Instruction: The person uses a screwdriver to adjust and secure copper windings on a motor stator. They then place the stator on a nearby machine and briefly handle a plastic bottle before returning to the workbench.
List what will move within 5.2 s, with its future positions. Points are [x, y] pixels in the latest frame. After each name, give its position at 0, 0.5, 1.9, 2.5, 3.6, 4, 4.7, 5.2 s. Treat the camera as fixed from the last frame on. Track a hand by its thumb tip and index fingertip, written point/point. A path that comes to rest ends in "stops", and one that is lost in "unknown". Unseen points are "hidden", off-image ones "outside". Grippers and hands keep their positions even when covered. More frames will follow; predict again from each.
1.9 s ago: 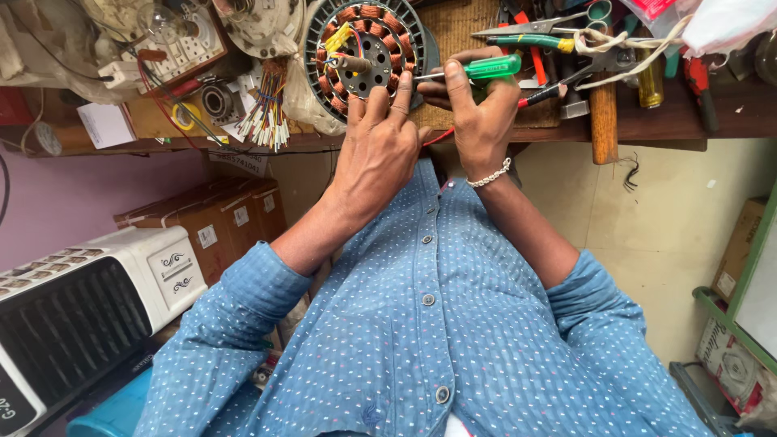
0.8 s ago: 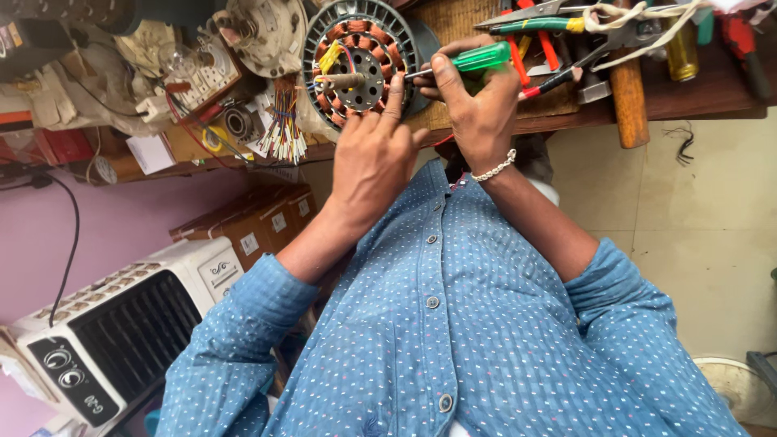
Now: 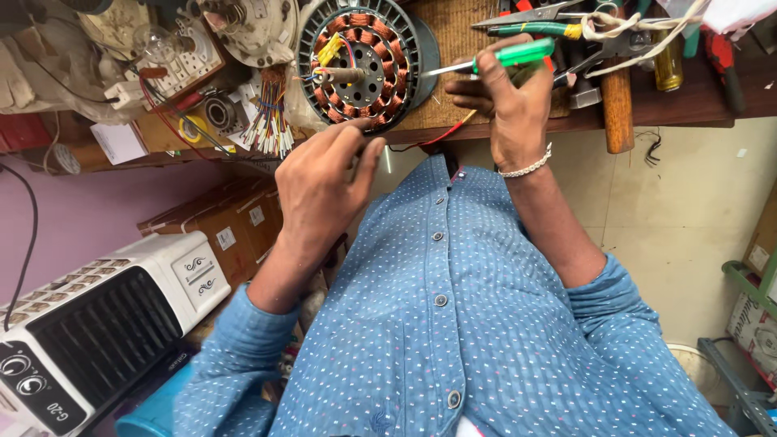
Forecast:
copper-wound motor stator: [362, 70] [362, 63] [367, 63] [380, 60] [357, 95] [359, 97] [374, 95] [377, 95]
green-handled screwdriver: [498, 58] [500, 82] [567, 51] [560, 43] [468, 106] [427, 108] [414, 135] [418, 137]
left hand: [379, 142]/[362, 143] [337, 95]/[272, 21] [370, 67]/[368, 38] [412, 144]/[411, 122] [353, 134]/[325, 109] [366, 126]/[338, 96] [390, 112]/[365, 83] [385, 112]/[373, 87]
right hand: [489, 53]/[488, 55] [482, 79]/[491, 73] [570, 37]/[568, 29] [554, 29]/[562, 9] [453, 115]/[483, 82] [410, 114]/[434, 89] [401, 132]/[403, 122] [400, 133]/[400, 119]

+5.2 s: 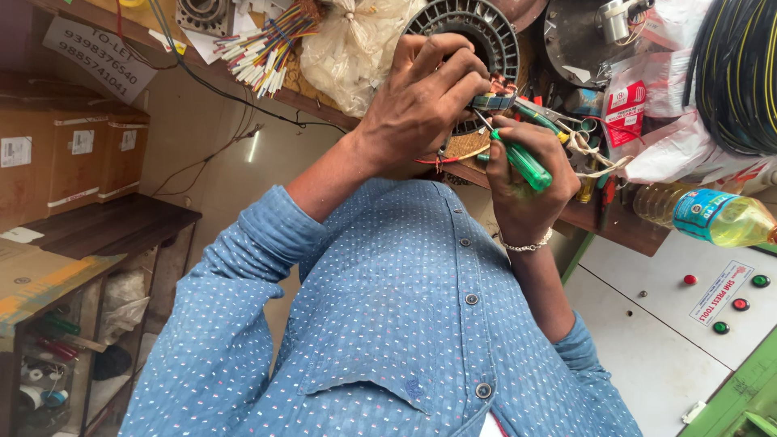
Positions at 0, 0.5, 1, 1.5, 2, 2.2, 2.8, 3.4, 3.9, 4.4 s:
copper-wound motor stator: [476, 95] [464, 84] [462, 80] [464, 84] [464, 88] [466, 88] [466, 84] [458, 88] [451, 85] [449, 84]
green-handled screwdriver: [512, 149] [542, 146] [537, 138] [520, 150] [522, 150] [515, 157] [528, 151] [548, 135] [543, 107] [532, 101]
left hand: [469, 112]/[482, 87] [474, 134]/[497, 79] [467, 123]/[490, 76] [474, 103]/[482, 89] [473, 118]/[483, 86] [469, 111]/[477, 91] [480, 95]/[474, 90] [463, 126]/[488, 70] [467, 114]/[483, 86] [469, 108]/[483, 85]
right hand: [493, 138]/[507, 128] [527, 139]/[540, 129] [519, 131]/[533, 119] [488, 136]/[504, 122] [488, 137]/[504, 121] [488, 137]/[504, 125] [495, 139]/[513, 123] [519, 126]/[536, 110] [502, 106]/[518, 83] [489, 99]/[510, 75]

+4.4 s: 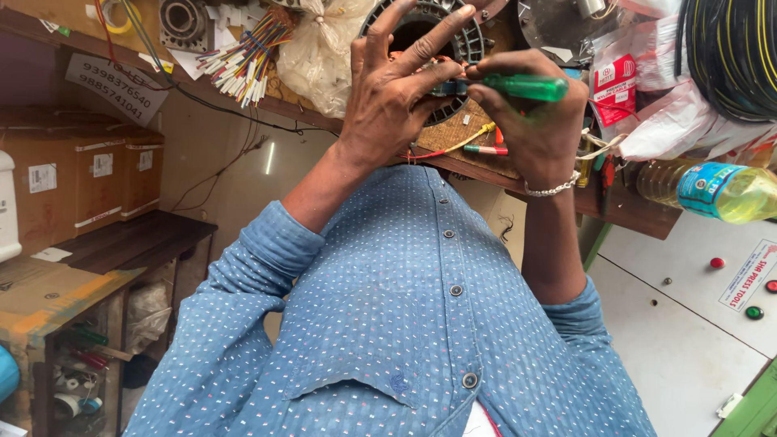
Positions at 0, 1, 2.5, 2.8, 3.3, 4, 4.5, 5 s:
copper-wound motor stator: [427, 78] [437, 73] [432, 84] [439, 86] [431, 79] [444, 71] [442, 77] [440, 77]
green-handled screwdriver: [510, 85] [539, 118] [500, 133] [514, 125] [494, 135] [534, 113] [505, 121] [503, 126]
left hand: [451, 99]/[462, 75] [434, 104]/[439, 54] [454, 101]/[457, 74] [461, 113]/[459, 73] [456, 106]/[456, 74] [461, 95]/[478, 62] [456, 107]/[462, 54] [458, 98]/[462, 65]
right hand: [466, 88]/[484, 62] [512, 113]/[520, 95] [472, 119]/[477, 106] [487, 115]/[492, 102] [462, 127]/[473, 107] [508, 107]/[516, 88] [472, 118]/[483, 93] [471, 120]/[477, 96]

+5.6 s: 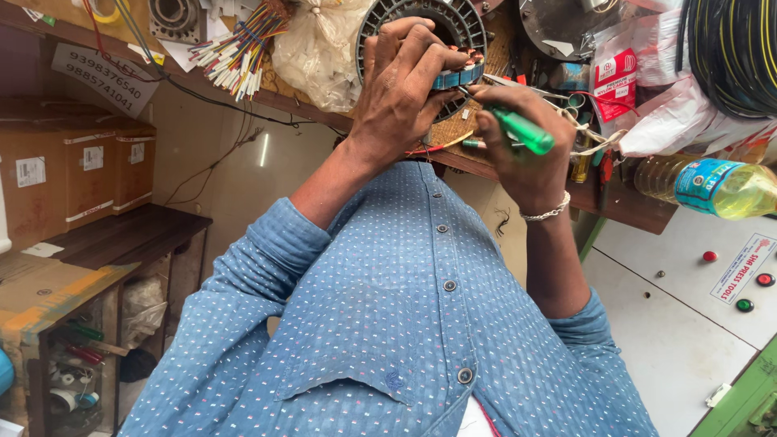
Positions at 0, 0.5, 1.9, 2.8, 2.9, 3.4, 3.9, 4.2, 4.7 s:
copper-wound motor stator: [439, 73] [430, 76] [431, 63] [424, 54] [424, 54] [419, 53] [418, 62] [422, 60] [416, 66]
green-handled screwdriver: [509, 120] [507, 112] [588, 105] [516, 103] [507, 103] [491, 96] [469, 118] [467, 119] [478, 116]
left hand: [460, 93]/[463, 59] [447, 103]/[446, 60] [363, 72]/[397, 29] [432, 83]/[430, 25] [436, 91]/[434, 29] [440, 83]/[442, 40] [439, 83]/[439, 54] [439, 79]/[435, 53] [437, 92]/[435, 41]
right hand: [474, 110]/[483, 93] [475, 115]/[492, 89] [591, 95]/[590, 81] [488, 95]/[494, 78] [479, 95]/[487, 80] [458, 86]/[471, 71] [445, 108]/[456, 93] [441, 104]/[453, 89] [448, 108]/[460, 90]

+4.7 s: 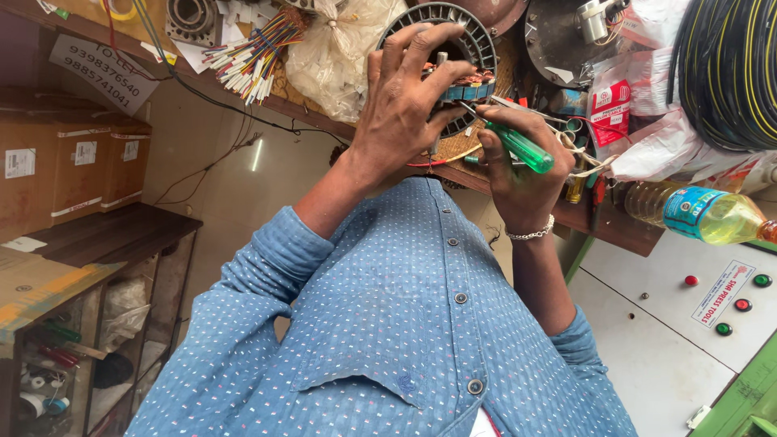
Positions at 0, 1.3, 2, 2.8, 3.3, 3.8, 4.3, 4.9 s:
green-handled screwdriver: [507, 138] [514, 141] [558, 135] [502, 146] [504, 143] [508, 141] [547, 125] [531, 81]
left hand: [465, 113]/[470, 66] [460, 103]/[456, 80] [454, 100]/[458, 65] [457, 112]/[464, 73] [461, 107]/[464, 75] [461, 104]/[467, 72] [466, 111]/[465, 62] [453, 111]/[470, 68]
right hand: [479, 129]/[491, 113] [482, 135]/[495, 115] [538, 125]/[540, 109] [472, 139]/[483, 120] [470, 131]/[480, 110] [475, 132]/[488, 115] [517, 114]/[528, 99] [492, 85]/[501, 65]

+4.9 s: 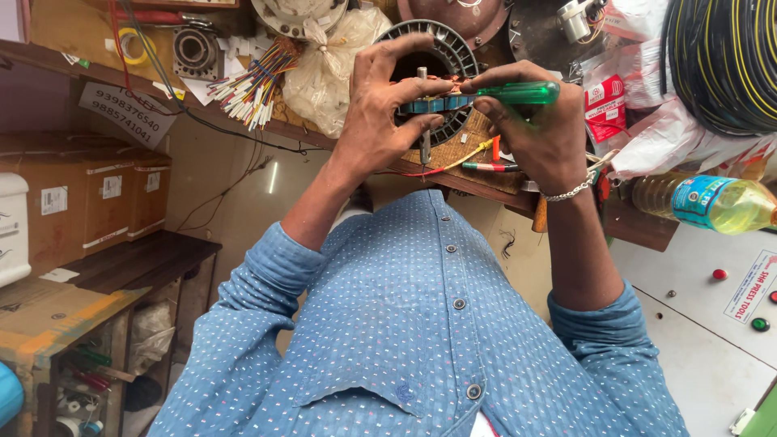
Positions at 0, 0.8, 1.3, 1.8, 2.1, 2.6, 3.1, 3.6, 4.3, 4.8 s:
copper-wound motor stator: [425, 98] [422, 103] [421, 101] [433, 95] [433, 89] [429, 96] [438, 96] [441, 94] [441, 102] [440, 102]
green-handled screwdriver: [507, 93] [498, 80] [474, 95] [535, 87] [550, 101] [507, 135] [499, 124] [510, 140] [505, 145] [500, 154]
left hand: [439, 126]/[451, 85] [436, 124]/[446, 89] [437, 123]/[444, 85] [441, 129]/[450, 83] [449, 105]/[452, 72] [432, 118]/[427, 72] [453, 119]/[447, 80] [454, 111]/[456, 85] [459, 121]/[455, 100] [461, 118]/[454, 97]
right hand: [471, 99]/[478, 81] [463, 84]/[472, 44] [446, 92]/[456, 57] [542, 82]/[530, 72] [551, 96]/[543, 85] [483, 133]/[492, 115] [473, 118]/[477, 101] [485, 122]/[482, 110] [485, 135]/[488, 119] [476, 143]/[486, 127]

